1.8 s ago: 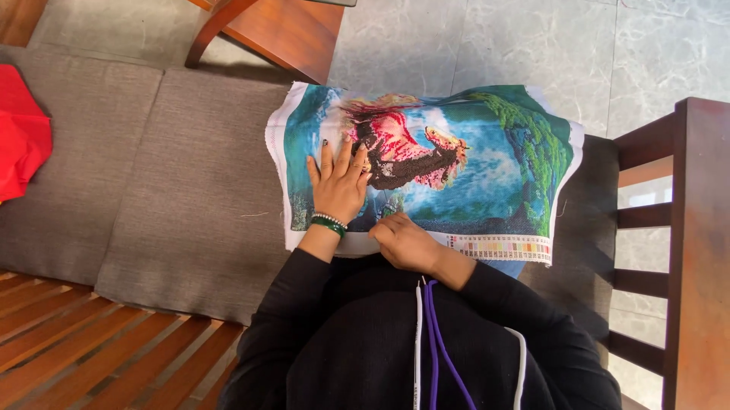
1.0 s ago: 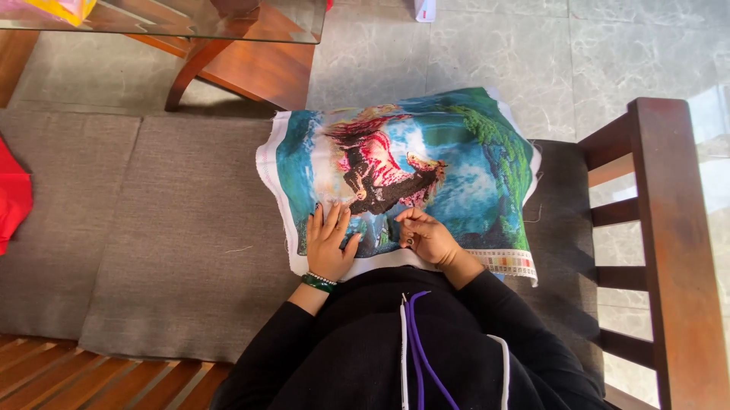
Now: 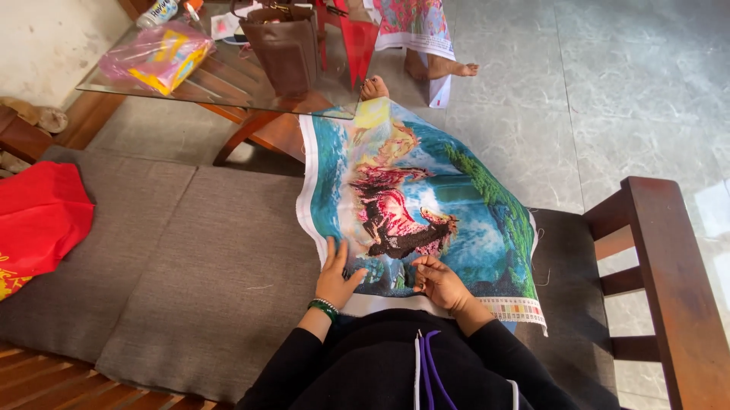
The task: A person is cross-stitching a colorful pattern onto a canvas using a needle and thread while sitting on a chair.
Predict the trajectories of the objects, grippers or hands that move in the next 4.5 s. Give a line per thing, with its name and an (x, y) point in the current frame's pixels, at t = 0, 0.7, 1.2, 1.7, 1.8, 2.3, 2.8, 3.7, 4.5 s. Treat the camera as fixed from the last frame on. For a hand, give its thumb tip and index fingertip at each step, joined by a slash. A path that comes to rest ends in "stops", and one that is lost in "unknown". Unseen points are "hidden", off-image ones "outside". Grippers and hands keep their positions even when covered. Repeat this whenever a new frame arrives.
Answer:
left hand: (366, 271)/(345, 238) (310, 296)/(294, 276) (309, 301)/(294, 278) (305, 304)/(294, 279) (306, 305)/(294, 281) (303, 311)/(303, 299) (317, 322)/(320, 307) (316, 284)/(313, 262) (318, 234)/(305, 235)
right hand: (418, 265)/(413, 262) (417, 264)/(413, 264) (418, 268)/(414, 268) (415, 268)/(411, 266) (416, 268)/(412, 266) (414, 268)/(411, 267) (416, 270)/(412, 269) (407, 277)/(402, 276) (399, 289)/(396, 289)

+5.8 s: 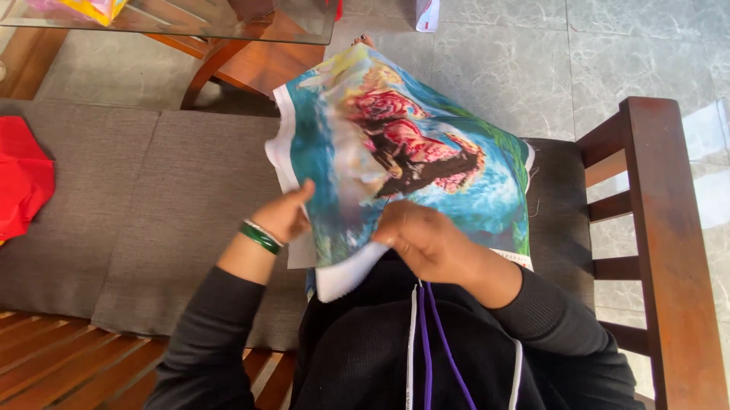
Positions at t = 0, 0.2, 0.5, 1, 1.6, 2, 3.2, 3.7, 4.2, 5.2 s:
horse-pattern cross-stitch canvas: (399, 157) (408, 163) (417, 171) (414, 168) (415, 169) (409, 170) (414, 177) stops
needle with dark thread: (387, 202) hidden hidden hidden hidden (411, 297) (435, 237) stops
left hand: (309, 171)/(325, 183) (349, 178)/(368, 179) (395, 205)/(395, 209) (407, 207)/(403, 212) (370, 201)/(395, 178) (376, 224)/(404, 209) (391, 235)/(418, 234) (411, 237)/(422, 232) (424, 246)/(416, 229) (406, 253)/(411, 227)
right hand: (385, 232)/(373, 241) (362, 272)/(351, 289) (363, 331)/(365, 344) (377, 300)/(363, 307) (359, 329)/(357, 339) (454, 341)/(416, 334) (450, 237)/(443, 236) (447, 234)/(443, 234) (445, 234)/(442, 236) (440, 229)/(443, 224)

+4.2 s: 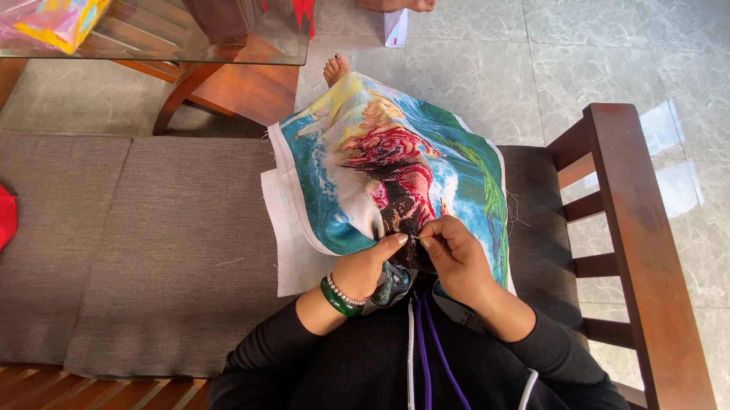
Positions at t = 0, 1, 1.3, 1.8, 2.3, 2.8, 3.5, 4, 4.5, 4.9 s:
needle with dark thread: (415, 237) (414, 238) (403, 235) (466, 217) (410, 240) (408, 243) (405, 245) stops
left hand: (406, 251)/(397, 235) (389, 259)/(393, 233) (386, 259)/(397, 234) (379, 257)/(401, 239) (383, 269)/(390, 234) (377, 278)/(388, 252) (394, 271)/(382, 251) (390, 272)/(377, 246) (392, 252)/(393, 232) (397, 272)/(382, 250)
right hand: (426, 237)/(422, 240) (420, 234)/(422, 228) (419, 233)/(404, 235) (510, 217)/(503, 219) (425, 246)/(420, 238) (419, 246)/(414, 243) (418, 248)/(413, 247) (417, 248)/(413, 249) (410, 244)/(408, 244) (411, 241)/(407, 240)

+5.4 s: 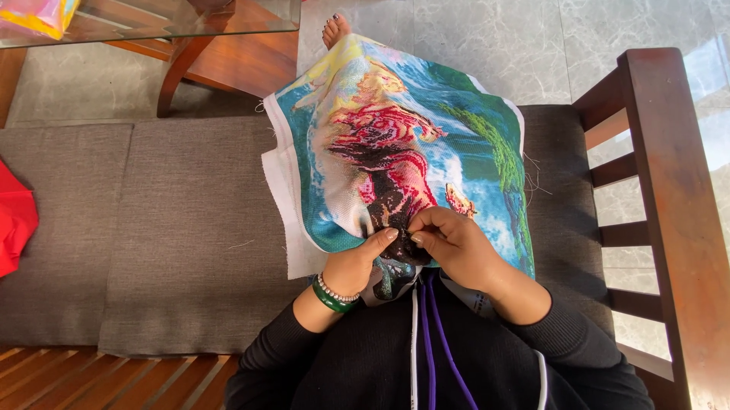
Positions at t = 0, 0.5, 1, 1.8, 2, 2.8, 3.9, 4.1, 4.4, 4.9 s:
left hand: (397, 256)/(391, 238) (391, 253)/(392, 234) (408, 256)/(392, 223) (402, 256)/(387, 230) (406, 252)/(390, 224) (404, 258)/(389, 223) (403, 260)/(390, 229) (406, 257)/(398, 230) stops

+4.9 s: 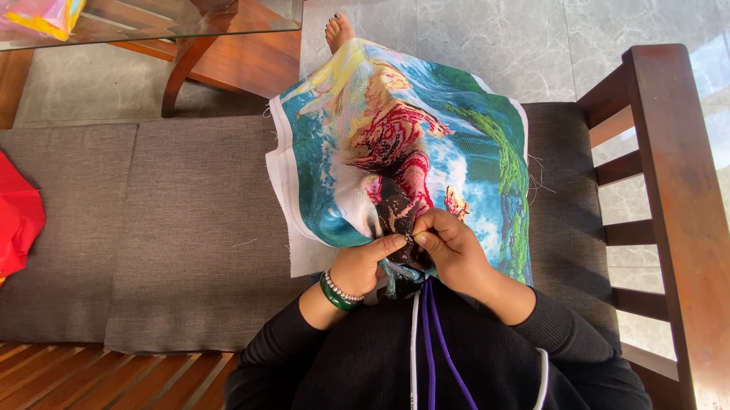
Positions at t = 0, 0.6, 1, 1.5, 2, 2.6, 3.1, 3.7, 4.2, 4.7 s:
needle with dark thread: (411, 237) (408, 236) (413, 232) (398, 230) (441, 163) (439, 197) (418, 227) stops
left hand: (393, 258)/(399, 232) (403, 255)/(395, 233) (397, 266)/(395, 243) (399, 244)/(401, 203) (391, 262)/(397, 237) (393, 255)/(396, 219) (391, 246)/(398, 218) (411, 253)/(390, 220) (409, 252)/(390, 227) (407, 245)/(387, 214)
right hand: (416, 232)/(415, 237) (414, 232)/(413, 236) (418, 230)/(419, 225) (418, 221)/(398, 221) (461, 145)/(456, 143) (451, 198)/(440, 196) (429, 230)/(424, 226) (428, 226)/(424, 227) stops

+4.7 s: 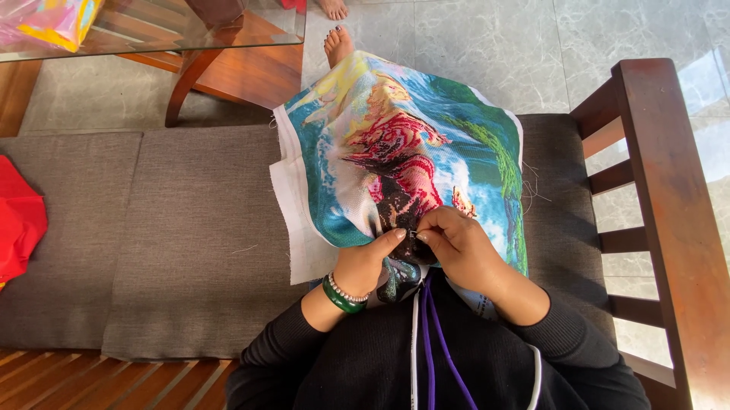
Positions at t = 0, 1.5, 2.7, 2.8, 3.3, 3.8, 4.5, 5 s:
horse-pattern cross-stitch canvas: (400, 167) (400, 169) (397, 167) (395, 167) (381, 143) (365, 106) (369, 83) (371, 87)
needle with dark thread: (414, 232) (414, 233) (398, 221) (393, 225) (409, 141) (369, 101) (367, 114) (369, 116)
left hand: (407, 251)/(388, 221) (406, 251)/(390, 227) (397, 248)/(410, 210) (398, 238)/(407, 200) (400, 219)/(394, 192) (362, 152)/(356, 137) (364, 124)/(355, 106) (349, 138)/(355, 117)
right hand: (424, 228)/(422, 230) (421, 231)/(421, 232) (410, 227)/(403, 221) (404, 224)/(395, 224) (430, 121)/(425, 124) (390, 96)/(375, 92) (375, 111)/(372, 112) (378, 114)/(374, 114)

